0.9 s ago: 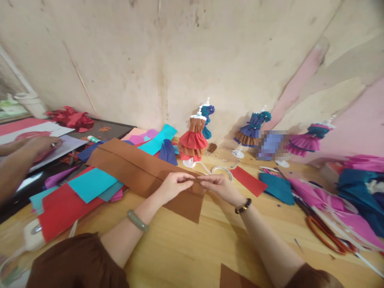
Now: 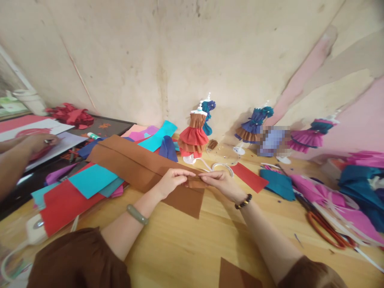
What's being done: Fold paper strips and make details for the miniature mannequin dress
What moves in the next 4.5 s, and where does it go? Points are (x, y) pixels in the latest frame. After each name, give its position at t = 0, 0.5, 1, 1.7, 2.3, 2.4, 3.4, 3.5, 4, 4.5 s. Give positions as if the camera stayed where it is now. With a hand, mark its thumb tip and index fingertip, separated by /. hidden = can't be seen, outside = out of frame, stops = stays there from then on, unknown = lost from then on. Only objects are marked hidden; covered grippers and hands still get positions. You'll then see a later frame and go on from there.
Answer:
left hand: (189, 179)/(195, 176) (194, 181)/(196, 170) (191, 177)/(192, 174) (191, 177)/(192, 178) (193, 179)/(194, 173) (193, 179)/(194, 174) (192, 179)/(195, 175) (191, 179)/(194, 175) (192, 177)/(194, 178) (196, 185)/(201, 170)
right hand: (203, 179)/(198, 177) (200, 182)/(193, 170) (201, 179)/(200, 176) (202, 177)/(201, 177) (199, 181)/(197, 175) (199, 181)/(197, 175) (203, 181)/(200, 177) (204, 181)/(200, 177) (202, 180)/(200, 179) (200, 186)/(194, 177)

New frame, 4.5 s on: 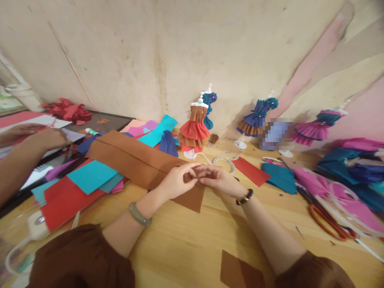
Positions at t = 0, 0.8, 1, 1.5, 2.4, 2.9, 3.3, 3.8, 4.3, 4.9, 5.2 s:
small brown pleated paper strip: (198, 175) (201, 176) (208, 182) (204, 182) (204, 180) (207, 178) (204, 182) (203, 181) (202, 183) (195, 170) (198, 171)
left hand: (197, 179)/(201, 165) (199, 179)/(194, 158) (211, 186)/(210, 183) (204, 178)/(203, 182) (205, 184)/(207, 188) (205, 189)/(208, 176) (201, 186)/(206, 187) (200, 183)/(204, 183) (200, 184)/(204, 185) (197, 173)/(195, 167) (198, 175)/(195, 164)
right hand: (201, 181)/(195, 172) (206, 177)/(203, 176) (214, 180)/(211, 180) (206, 191)/(201, 179) (205, 182)/(204, 173) (208, 178)/(207, 174) (207, 178)/(206, 177) (206, 187)/(202, 174) (208, 186)/(202, 186) (221, 176)/(216, 170) (206, 175)/(204, 171)

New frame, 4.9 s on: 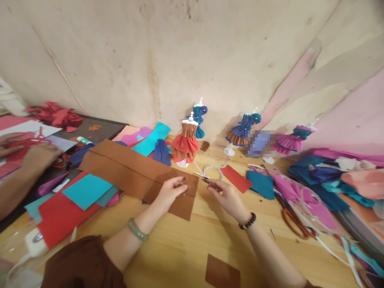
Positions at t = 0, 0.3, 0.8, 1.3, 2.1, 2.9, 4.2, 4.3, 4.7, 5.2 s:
small black thread snips: (212, 183) (212, 183) (212, 183) (212, 183) (212, 183) (212, 183) (212, 183) (212, 183) (211, 183) (204, 185)
left hand: (188, 186)/(187, 179) (190, 188)/(187, 176) (193, 195)/(190, 175) (191, 195)/(189, 173) (191, 191)/(188, 173) (192, 193)/(189, 172) (186, 184)/(183, 173) (187, 186)/(186, 185) (183, 180)/(182, 180) (182, 181)/(182, 179)
right hand: (210, 188)/(206, 181) (197, 188)/(195, 183) (190, 185)/(193, 191) (190, 181)/(189, 179) (190, 186)/(190, 176) (191, 183)/(191, 176) (189, 187)/(190, 176) (189, 188)/(189, 176) (215, 184)/(211, 181) (204, 189)/(202, 183)

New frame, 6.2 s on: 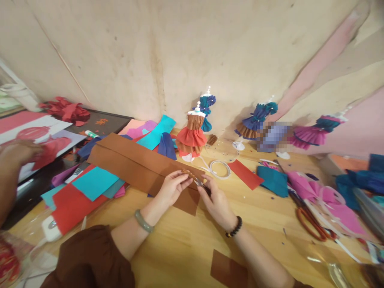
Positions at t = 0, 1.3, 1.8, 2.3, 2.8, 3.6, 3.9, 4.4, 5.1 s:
right hand: (201, 188)/(201, 177) (199, 184)/(199, 170) (199, 183)/(198, 170) (200, 183)/(199, 169) (199, 183)/(197, 170) (198, 182)/(198, 168) stops

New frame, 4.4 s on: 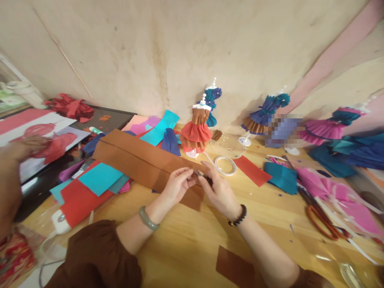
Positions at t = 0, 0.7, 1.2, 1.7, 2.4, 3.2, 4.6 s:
small brown pleated paper strip: (196, 172) (196, 171) (196, 172) (197, 172) (196, 172) (198, 178) (200, 179)
small black thread snips: (205, 177) (205, 175) (204, 176) (204, 176) (216, 176) (233, 189) (242, 182)
left hand: (194, 171)/(194, 173) (194, 171)/(195, 173) (194, 171)/(196, 173) (196, 172)/(199, 173) (193, 170)/(194, 172) (198, 174)/(199, 179) (201, 177)/(202, 176)
right hand: (202, 178)/(202, 163) (202, 177)/(202, 162) (201, 176)/(201, 163) (201, 175)/(200, 162) (211, 180)/(208, 175) (232, 191)/(230, 184) (210, 186)/(209, 182)

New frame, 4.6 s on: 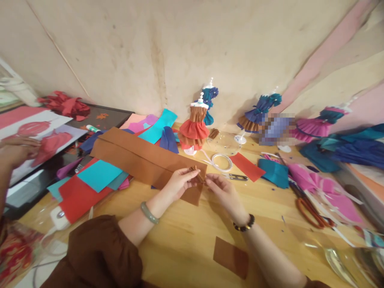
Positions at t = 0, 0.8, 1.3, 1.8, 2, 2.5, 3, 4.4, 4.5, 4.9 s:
small brown pleated paper strip: (198, 174) (200, 175) (198, 175) (200, 178) (200, 180) (206, 174) (198, 173) (198, 170) stops
left hand: (199, 172)/(200, 172) (203, 178)/(202, 170) (201, 178)/(198, 163) (198, 175)/(194, 160) (200, 177)/(196, 162) (201, 177)/(199, 171) (200, 174)/(198, 181) (202, 178)/(203, 170) stops
right hand: (207, 181)/(206, 177) (206, 179)/(204, 178) (202, 183)/(202, 177) (204, 182)/(201, 184) (204, 184)/(201, 185) (210, 180)/(208, 181) (199, 178)/(198, 175) (201, 174)/(205, 181) (201, 174)/(206, 181) (203, 175)/(203, 179)

